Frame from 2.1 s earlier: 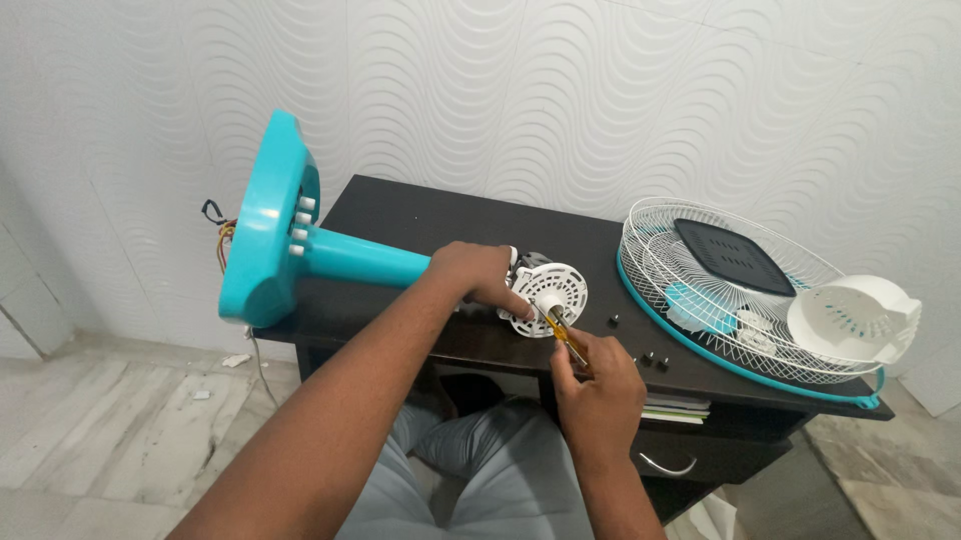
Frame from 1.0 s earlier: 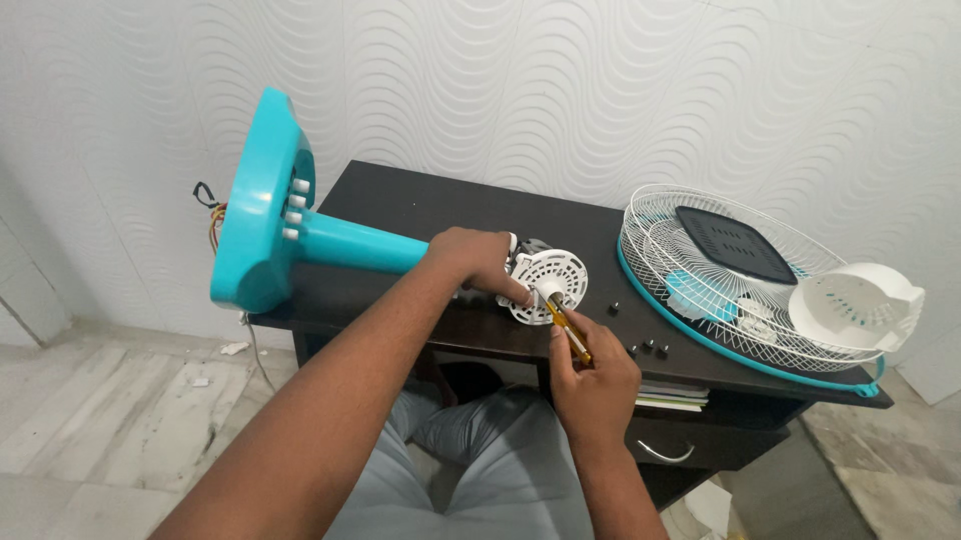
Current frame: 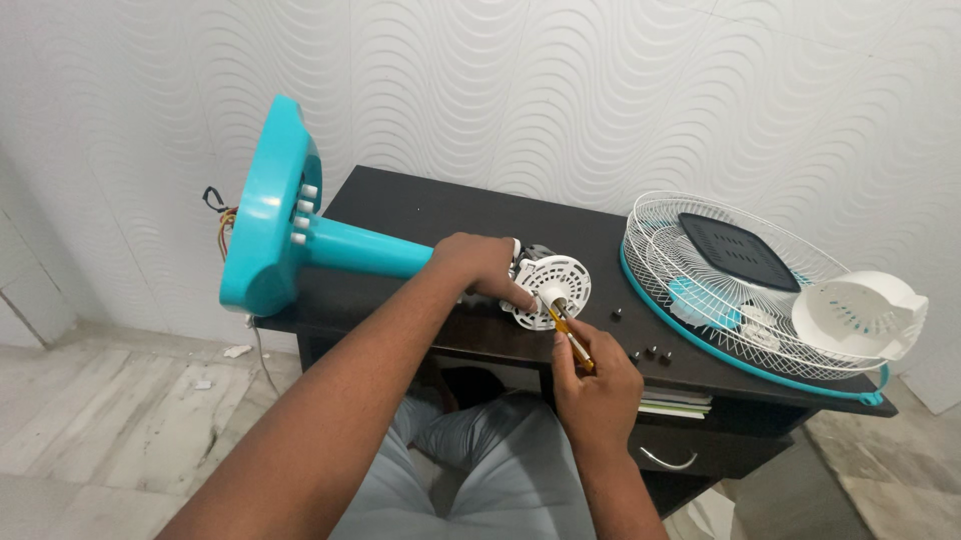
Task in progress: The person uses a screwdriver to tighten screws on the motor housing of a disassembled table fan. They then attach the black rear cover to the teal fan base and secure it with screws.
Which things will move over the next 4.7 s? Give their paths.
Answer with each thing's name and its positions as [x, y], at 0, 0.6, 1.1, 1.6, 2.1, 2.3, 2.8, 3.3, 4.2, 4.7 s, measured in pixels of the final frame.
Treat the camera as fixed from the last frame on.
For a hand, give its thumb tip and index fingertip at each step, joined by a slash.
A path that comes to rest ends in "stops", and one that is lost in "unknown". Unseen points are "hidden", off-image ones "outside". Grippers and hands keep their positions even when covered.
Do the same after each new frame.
yellow-handled screwdriver: [566, 333] [562, 332] [557, 329] [555, 332] [555, 332] [560, 327] [566, 328] [559, 313] [563, 319] [562, 321]

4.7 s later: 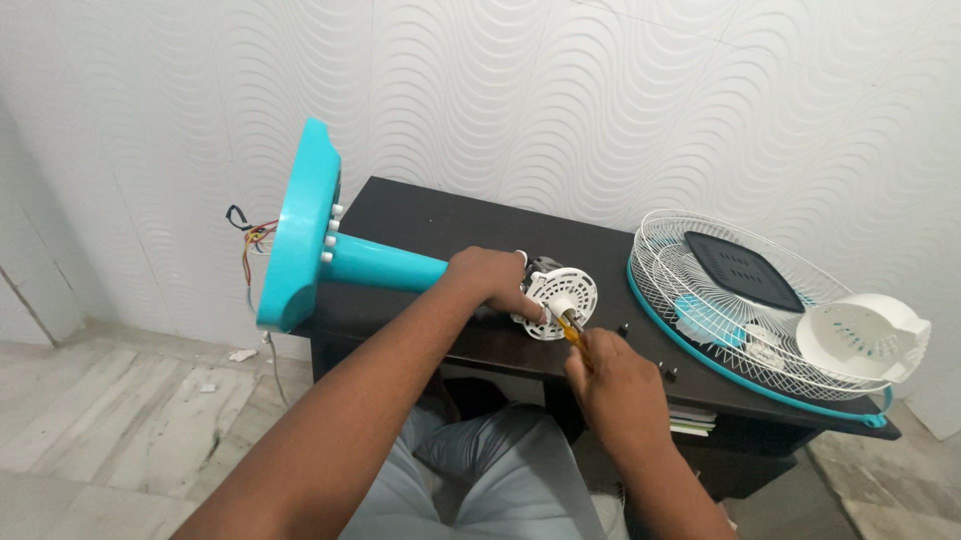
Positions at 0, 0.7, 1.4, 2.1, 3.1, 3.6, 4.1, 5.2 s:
right hand: [570, 353]/[588, 350] [567, 353]/[587, 341] [576, 351]/[591, 332] [568, 344]/[586, 330] [575, 332]/[591, 337] [578, 336]/[593, 318] [574, 326]/[596, 329] [576, 336]/[586, 322]

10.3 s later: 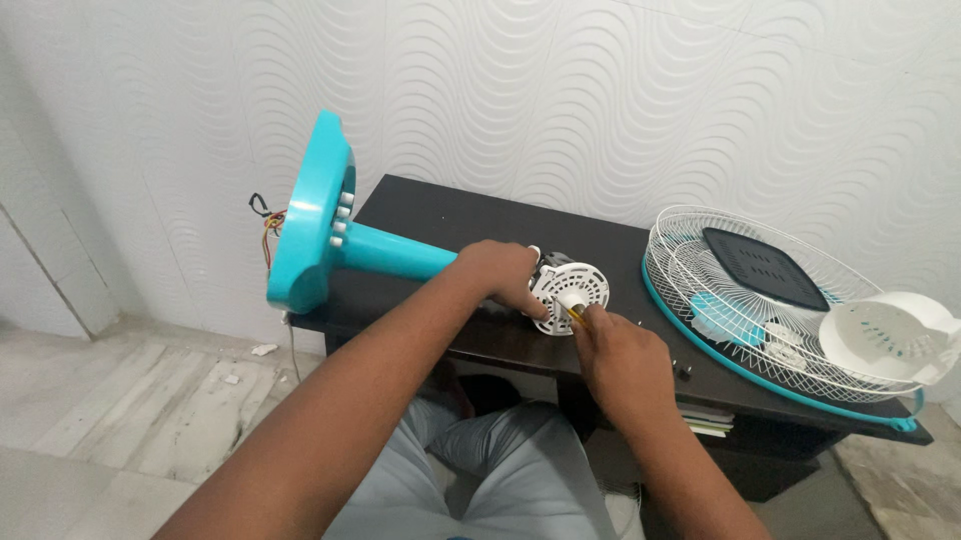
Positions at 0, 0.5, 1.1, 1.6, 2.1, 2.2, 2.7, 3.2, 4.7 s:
yellow-handled screwdriver: [577, 316] [579, 312] [577, 308] [578, 309] [605, 319] [609, 321] [628, 329] [601, 319] hidden
left hand: [541, 324]/[524, 271] [541, 322]/[525, 270] [540, 322]/[523, 268] [541, 321]/[523, 270] [545, 327]/[527, 264] [541, 325]/[514, 257] [544, 324]/[500, 280] [542, 314]/[496, 279] [479, 311]/[478, 283]
right hand: [574, 326]/[591, 329] [581, 314]/[595, 324] [575, 311]/[580, 320] [581, 308]/[584, 317] [601, 318]/[608, 298] [602, 327]/[602, 290] [589, 330]/[615, 306] [571, 341]/[591, 329] [586, 308]/[584, 319]

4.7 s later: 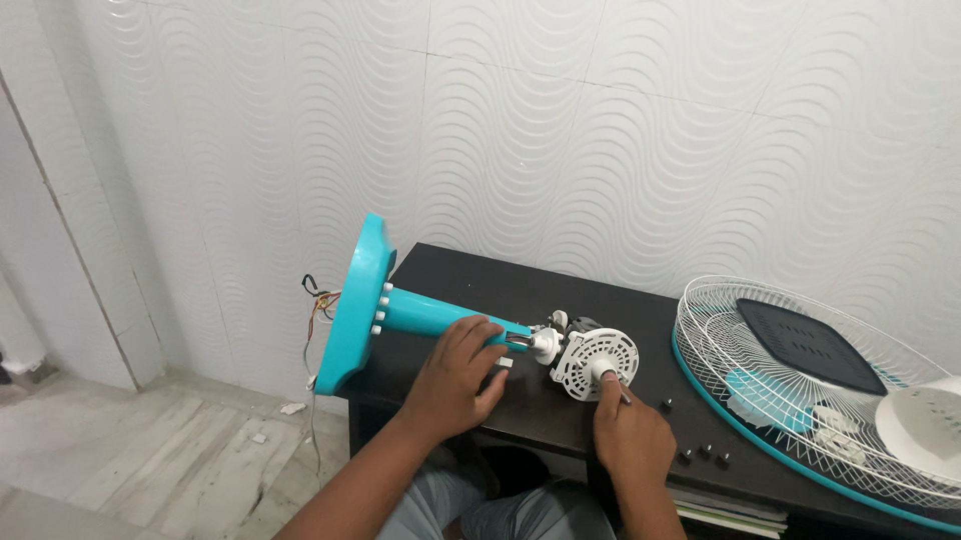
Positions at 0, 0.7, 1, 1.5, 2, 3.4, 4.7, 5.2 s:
teal table fan body with motor: [428, 316] [439, 306] [445, 307] [440, 308] [440, 305] stops
yellow-handled screwdriver: hidden hidden hidden hidden [596, 418] [618, 403] [718, 452] [772, 460]
left hand: [504, 375]/[503, 348] [433, 289]/[436, 298] [442, 296]/[443, 296] [442, 302]/[444, 292] [442, 294]/[450, 302] [449, 295]/[453, 303] [448, 291]/[456, 297] [443, 288]/[456, 297]
right hand: [612, 376]/[611, 386] [615, 372]/[616, 390] [618, 381]/[617, 394] [613, 391]/[626, 393] [616, 388]/[624, 392] [593, 396]/[608, 408] [701, 461]/[740, 430] [767, 461]/[789, 454]

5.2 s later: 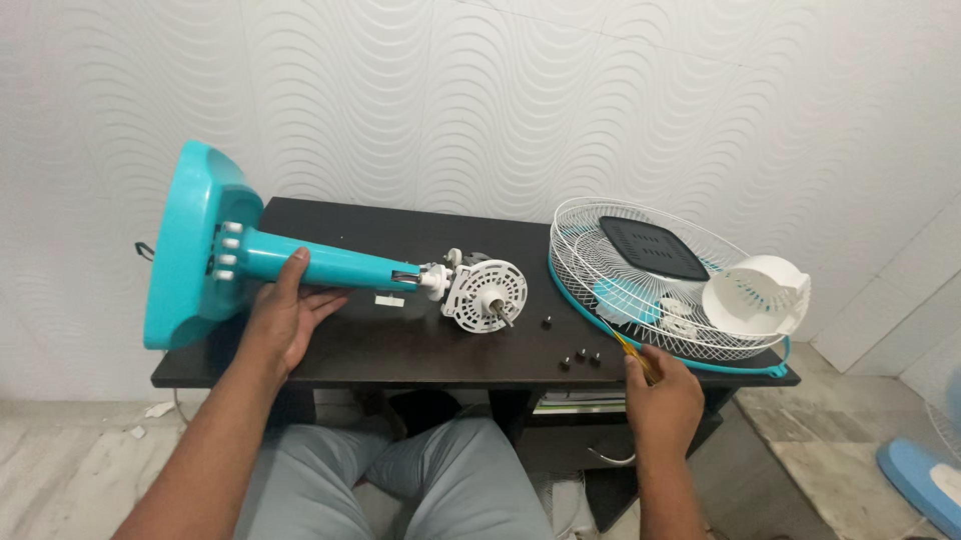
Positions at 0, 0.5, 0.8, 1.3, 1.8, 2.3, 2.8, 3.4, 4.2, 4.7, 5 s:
teal table fan body with motor: [305, 262] [314, 266] [306, 263] [306, 263] [313, 269] [332, 292] [363, 287] [404, 279] [444, 277] [451, 282] [438, 274]
left hand: [302, 250]/[323, 260] [312, 261]/[332, 273] [291, 379]/[325, 361] [105, 232]/[103, 234] [206, 273]/[239, 266] [240, 320]/[252, 346] [311, 334]/[301, 377] [370, 374]/[349, 377] [330, 314]/[321, 286] [350, 322]/[364, 292] [355, 332]/[369, 316]
right hand: [632, 355]/[648, 345] [625, 357]/[641, 352] [657, 358]/[662, 362] [464, 345]/[481, 307] [244, 334]/[333, 258] [226, 374]/[303, 279] [352, 370]/[355, 291] [494, 302]/[485, 283] [520, 301]/[509, 304] [534, 301]/[522, 296] [535, 292]/[530, 288]

